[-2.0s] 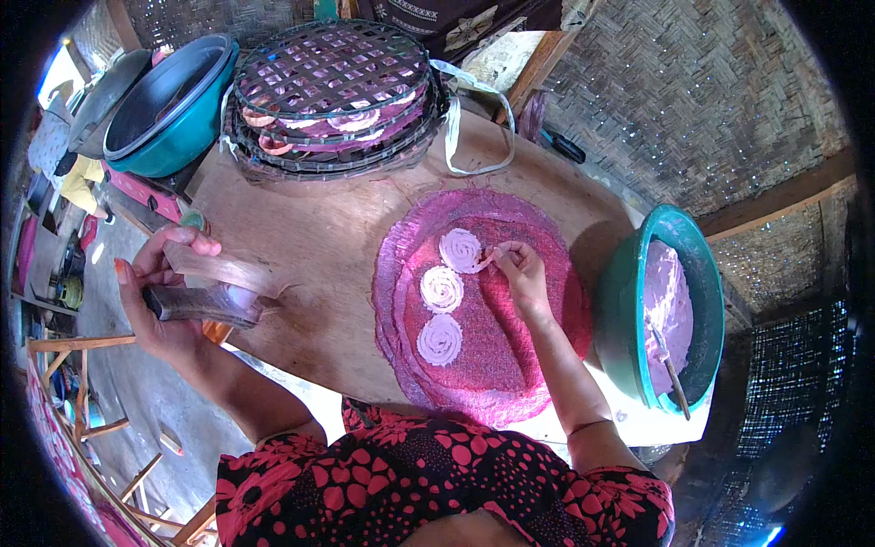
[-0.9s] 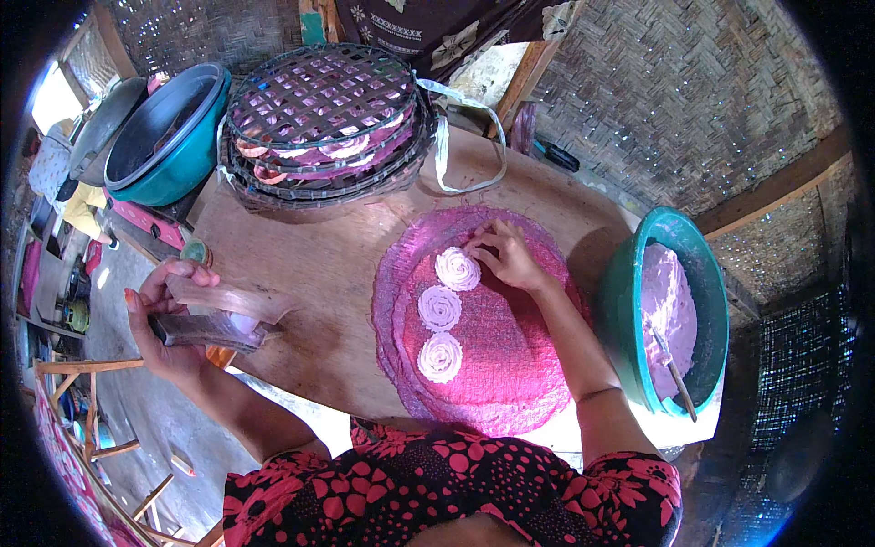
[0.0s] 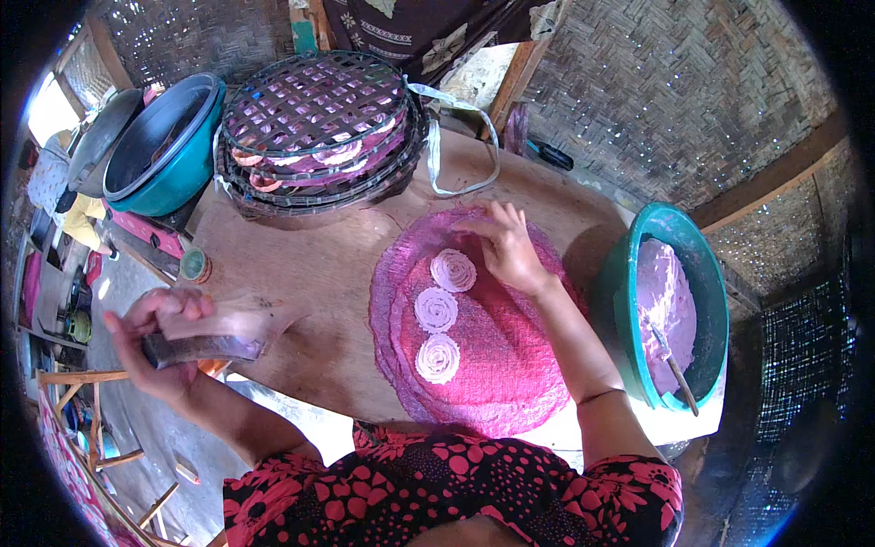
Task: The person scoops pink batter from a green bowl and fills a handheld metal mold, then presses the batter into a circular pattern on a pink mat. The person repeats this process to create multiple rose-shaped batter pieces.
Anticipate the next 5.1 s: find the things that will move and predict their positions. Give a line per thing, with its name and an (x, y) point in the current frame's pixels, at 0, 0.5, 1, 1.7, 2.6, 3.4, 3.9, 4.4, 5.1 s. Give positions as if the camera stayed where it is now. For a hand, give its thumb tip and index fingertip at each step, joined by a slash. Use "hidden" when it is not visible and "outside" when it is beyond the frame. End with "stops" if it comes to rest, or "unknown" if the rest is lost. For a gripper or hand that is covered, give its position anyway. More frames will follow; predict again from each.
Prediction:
wooden-handled mold with copper tube: (209, 351) (386, 363) (516, 354) (527, 371) (569, 353) (503, 352) (496, 353) (519, 345) (540, 350)
wooden-handled white plunger: (232, 323) (360, 391) (539, 333) (551, 349) (597, 341) (534, 340) (528, 343) (551, 337) (569, 344)
left hand: (105, 317)/(166, 307) (138, 239)/(203, 337) (446, 218)/(481, 236) (435, 224)/(475, 239) (521, 292)/(519, 300) (453, 302)/(460, 314) (447, 321)/(444, 316) (452, 358)/(450, 356) (461, 383)/(465, 351)
right hand: (482, 242)/(458, 229) (469, 285)/(454, 256) (576, 355)/(538, 382) (578, 374)/(565, 418) (624, 379)/(591, 397) (562, 381)/(538, 399) (551, 384)/(527, 401) (568, 381)/(534, 392) (582, 390)/(547, 398)

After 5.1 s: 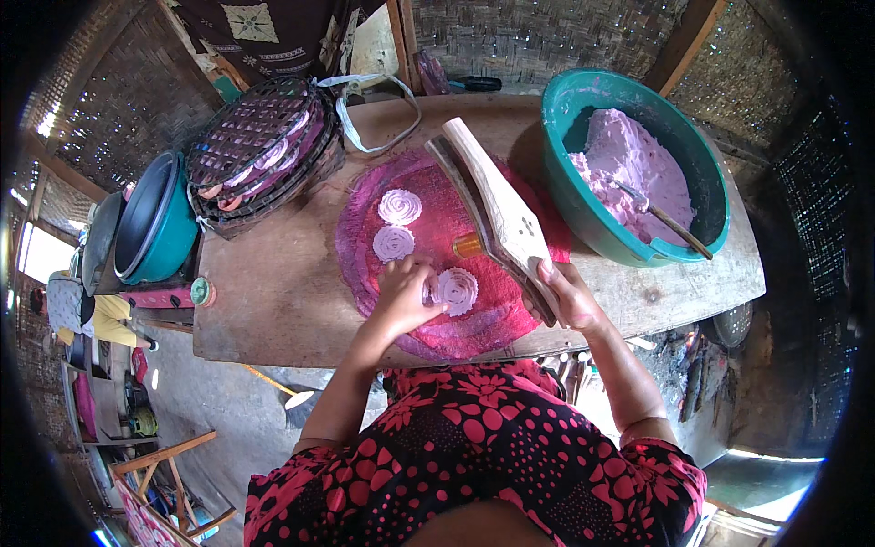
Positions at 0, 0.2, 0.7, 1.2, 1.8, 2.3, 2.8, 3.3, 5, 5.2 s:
wooden-handled mold with copper tube: (488, 239) (472, 243) (441, 228) (432, 227) (459, 216) (477, 194) (474, 200) (447, 196) (370, 272) (474, 268)
wooden-handled white plunger: (515, 223) (503, 220) (443, 206) (441, 201) (464, 187) (491, 168) (492, 179) (471, 177) (383, 229) (414, 255)
left hand: (443, 305)/(436, 274) (340, 156)/(391, 139) (331, 163)/(356, 171) (327, 155)/(347, 167) (354, 135)/(373, 154) (354, 91)/(398, 83) (418, 187)/(429, 190) (423, 198)/(427, 193) (395, 204)/(427, 210) (443, 264)/(443, 268)
right hand: (545, 262)/(525, 289) (543, 250)/(524, 284) (462, 196)/(482, 250) (464, 188)/(494, 248) (491, 188)/(523, 237) (530, 168)/(534, 225) (521, 187)/(517, 232) (502, 185)/(494, 231) (449, 216)/(476, 217) (464, 202)/(479, 221)

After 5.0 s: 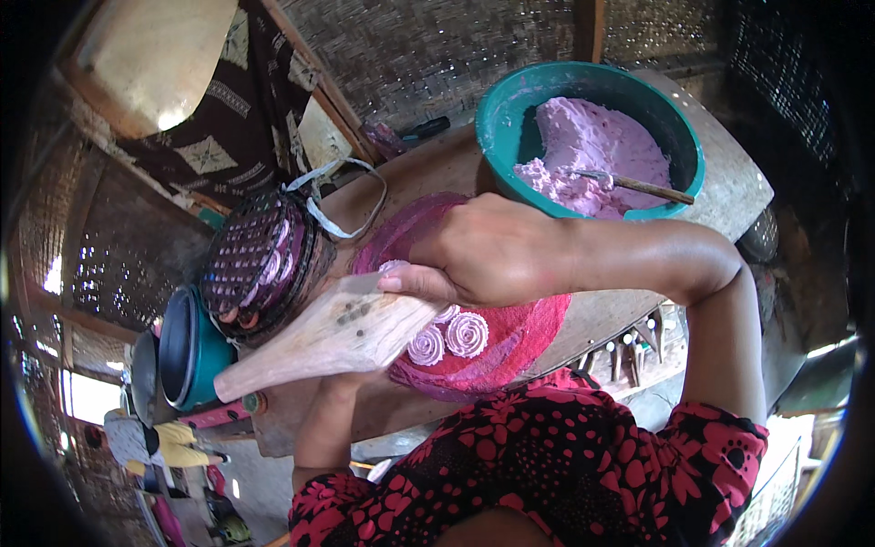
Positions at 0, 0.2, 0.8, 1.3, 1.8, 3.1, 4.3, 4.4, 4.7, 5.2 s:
wooden-handled mold with copper tube: (366, 353) (460, 316) (347, 263) (342, 246) (367, 249) (317, 245) (493, 151) (497, 144) (461, 101) (434, 132)
wooden-handled white plunger: (353, 323) (391, 330) (333, 409) (534, 233) (515, 264) (358, 256) (382, 152) (384, 149) (342, 142) (304, 188)
wooden-handled batter knife: (629, 183) (629, 183) (629, 183) (629, 183) (629, 183) (615, 180) (668, 165) (671, 161) (647, 158) (609, 145)
left hand: (373, 287)/(406, 279) (429, 324)/(435, 325) (417, 357)/(415, 330) (358, 278)/(365, 243) (378, 298)/(403, 248) (336, 247)/(313, 217) (494, 153)/(478, 133) (499, 147)/(483, 127) (466, 120)/(454, 89) (435, 145)/(422, 120)
right hand: (392, 298)/(432, 279) (408, 277)/(443, 278) (353, 411)/(325, 359) (580, 108)/(590, 100) (521, 139)/(530, 119) (647, 186)/(633, 182) (696, 167)/(680, 157) (700, 160)/(683, 151) (668, 157)/(653, 157) (643, 148)/(621, 141)

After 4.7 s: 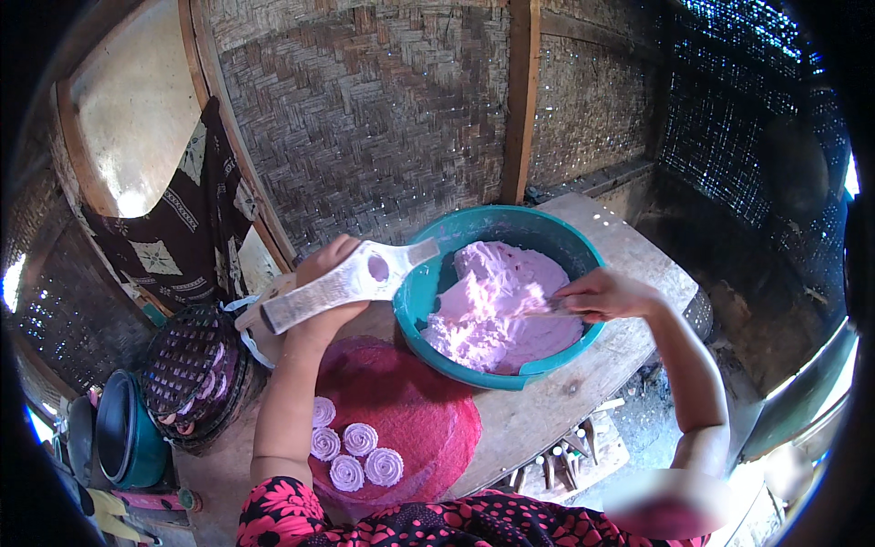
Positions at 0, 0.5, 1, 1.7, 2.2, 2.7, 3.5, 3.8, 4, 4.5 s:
wooden-handled mold with copper tube: (372, 272) (348, 299) (434, 292) (391, 262) (411, 274) (408, 236) (394, 228) (282, 262) (168, 342) (198, 400)
wooden-handled white plunger: (269, 304) (238, 338) (329, 283) (295, 287) (315, 299) (323, 291) (304, 287) (317, 303) (269, 364) (348, 468)
wooden-handled batter knife: (550, 306) (512, 298) (539, 274) (497, 258) (485, 297) (454, 248) (498, 277) (521, 337) stops
left hand: (376, 289)/(366, 263) (349, 310)/(337, 288) (453, 290)/(438, 271) (409, 272)/(393, 250) (423, 276)/(411, 260) (430, 234)/(422, 224) (402, 230)/(388, 220) (307, 269)/(295, 251) (190, 338)/(184, 332) (214, 404)/(223, 404)
right hand: (567, 307)/(554, 306) (544, 300)/(524, 294) (588, 277)/(567, 266) (561, 278)/(535, 250) (539, 309)/(509, 287) (473, 297)/(470, 262) (529, 310)/(513, 294) (508, 412)/(498, 407) (498, 435)/(490, 428) (458, 399)/(432, 372)

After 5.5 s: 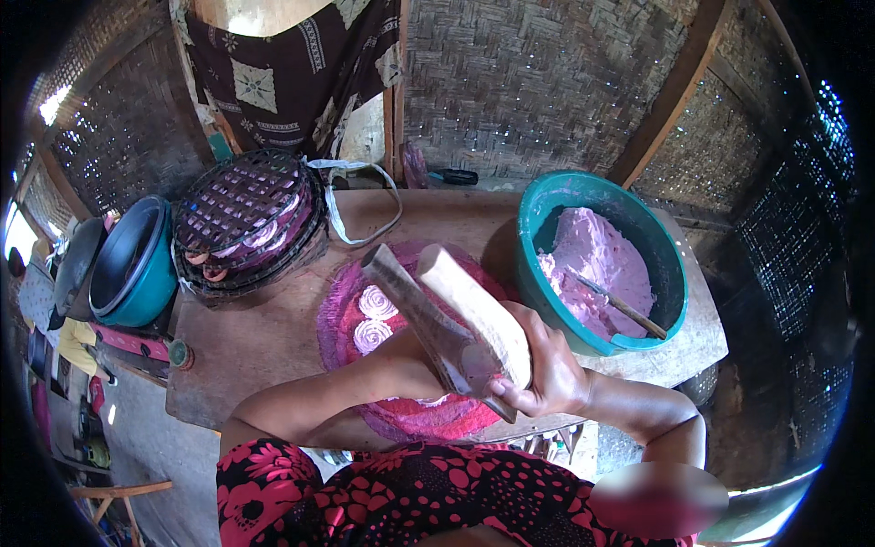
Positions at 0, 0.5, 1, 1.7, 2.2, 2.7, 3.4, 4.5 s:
wooden-handled mold with copper tube: (444, 342) (459, 278) (428, 283) (422, 262) (418, 268) (453, 271) (454, 276) (472, 266)
wooden-handled white plunger: (495, 328) (537, 234) (450, 256) (440, 239) (439, 244) (476, 253) (485, 268) (503, 260)
left hand: (473, 384)/(486, 348) (356, 122)/(433, 97) (359, 209)/(386, 201) (333, 193)/(363, 184) (333, 185)/(364, 181) (381, 178)/(412, 182) (426, 271)/(434, 275) (406, 285)/(409, 290)
right hand: (488, 384)/(502, 300) (587, 260)/(487, 339) (474, 251)/(472, 302) (470, 246)/(472, 294) (475, 256)/(474, 302) (501, 296)/(504, 311) (498, 316)/(498, 326) (510, 307)/(502, 316)

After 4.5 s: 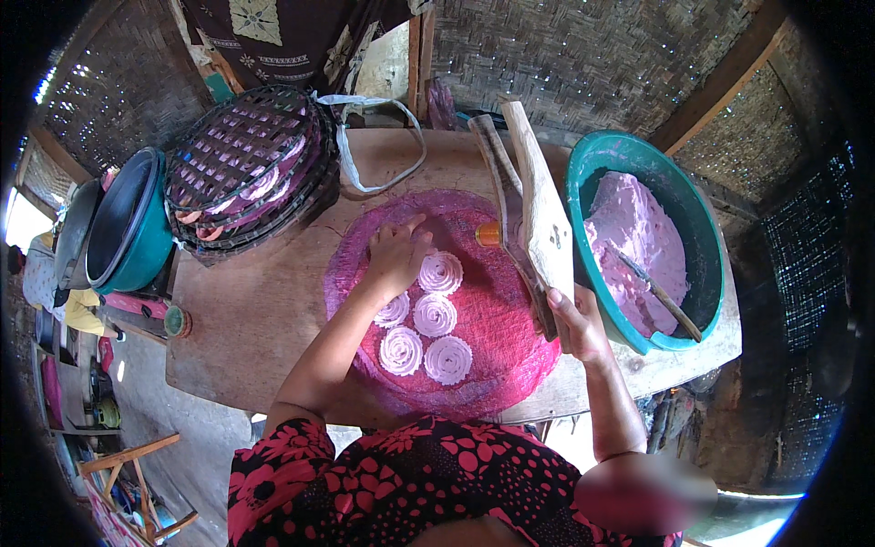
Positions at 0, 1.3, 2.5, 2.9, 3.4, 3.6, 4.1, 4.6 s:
wooden-handled mold with copper tube: (510, 232) (563, 279) (435, 327) (391, 323) (391, 318) (406, 334) (400, 337) (387, 330)
wooden-handled white plunger: (547, 230) (606, 279) (475, 297) (401, 296) (403, 286) (415, 303) stops
left hand: (427, 242)/(430, 246) (416, 216)/(405, 191) (290, 174)/(356, 180) (273, 243)/(301, 243) (258, 225)/(291, 230) (266, 227)/(299, 238) (268, 236)/(310, 234) (253, 291)/(298, 272)
right hand: (551, 290)/(538, 294) (604, 364)/(581, 345) (524, 308)/(487, 348) (437, 306)/(459, 356) (441, 298)/(467, 352) (454, 309)/(486, 363) (461, 322)/(466, 364) (455, 315)/(446, 365)

